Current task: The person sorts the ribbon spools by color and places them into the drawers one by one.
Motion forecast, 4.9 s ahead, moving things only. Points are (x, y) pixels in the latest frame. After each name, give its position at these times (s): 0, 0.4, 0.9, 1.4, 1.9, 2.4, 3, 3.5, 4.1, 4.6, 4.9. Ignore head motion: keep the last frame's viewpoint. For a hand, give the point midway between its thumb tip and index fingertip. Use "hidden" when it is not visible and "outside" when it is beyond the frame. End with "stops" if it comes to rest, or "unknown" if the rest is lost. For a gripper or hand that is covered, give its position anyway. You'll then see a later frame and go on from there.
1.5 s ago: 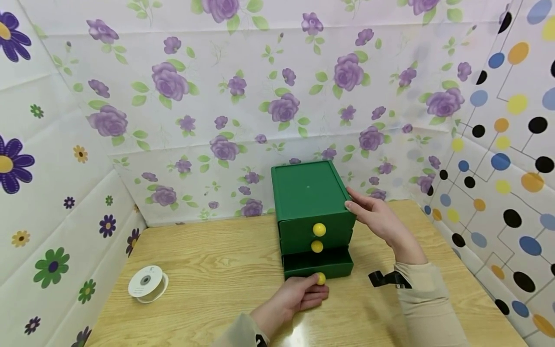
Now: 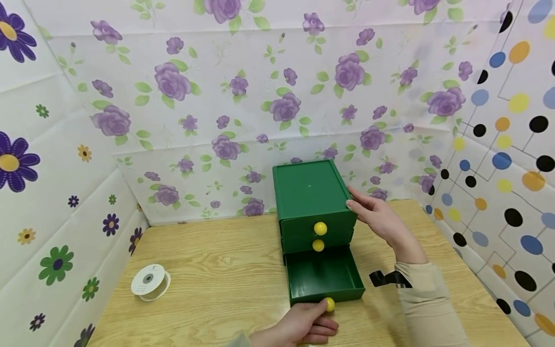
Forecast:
white ribbon spool: (151, 282) (151, 282) (151, 282) (151, 282) (151, 282) (154, 278) (155, 278) (182, 276) (260, 271) (309, 274) (318, 273)
left hand: (327, 306) (316, 317) (257, 288) (209, 260) (171, 262) (160, 266) (161, 269) (188, 268) (264, 263) (311, 268) (320, 267)

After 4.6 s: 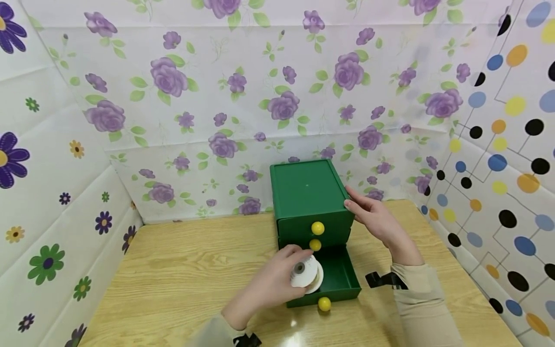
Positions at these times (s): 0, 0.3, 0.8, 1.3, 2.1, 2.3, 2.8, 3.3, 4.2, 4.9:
white ribbon spool: (306, 274) (315, 273) (318, 274) (318, 274) (317, 273) (316, 272) (316, 272) (316, 272) (314, 269) (311, 256)
green drawer with yellow knob: (327, 283) (327, 283) (327, 283) (327, 283) (327, 283) (327, 283) (327, 283) (327, 283) (336, 285) (325, 268)
left hand: (308, 268) (317, 267) (318, 270) (317, 272) (320, 267) (321, 264) (334, 304) (328, 323) (324, 301) (318, 277)

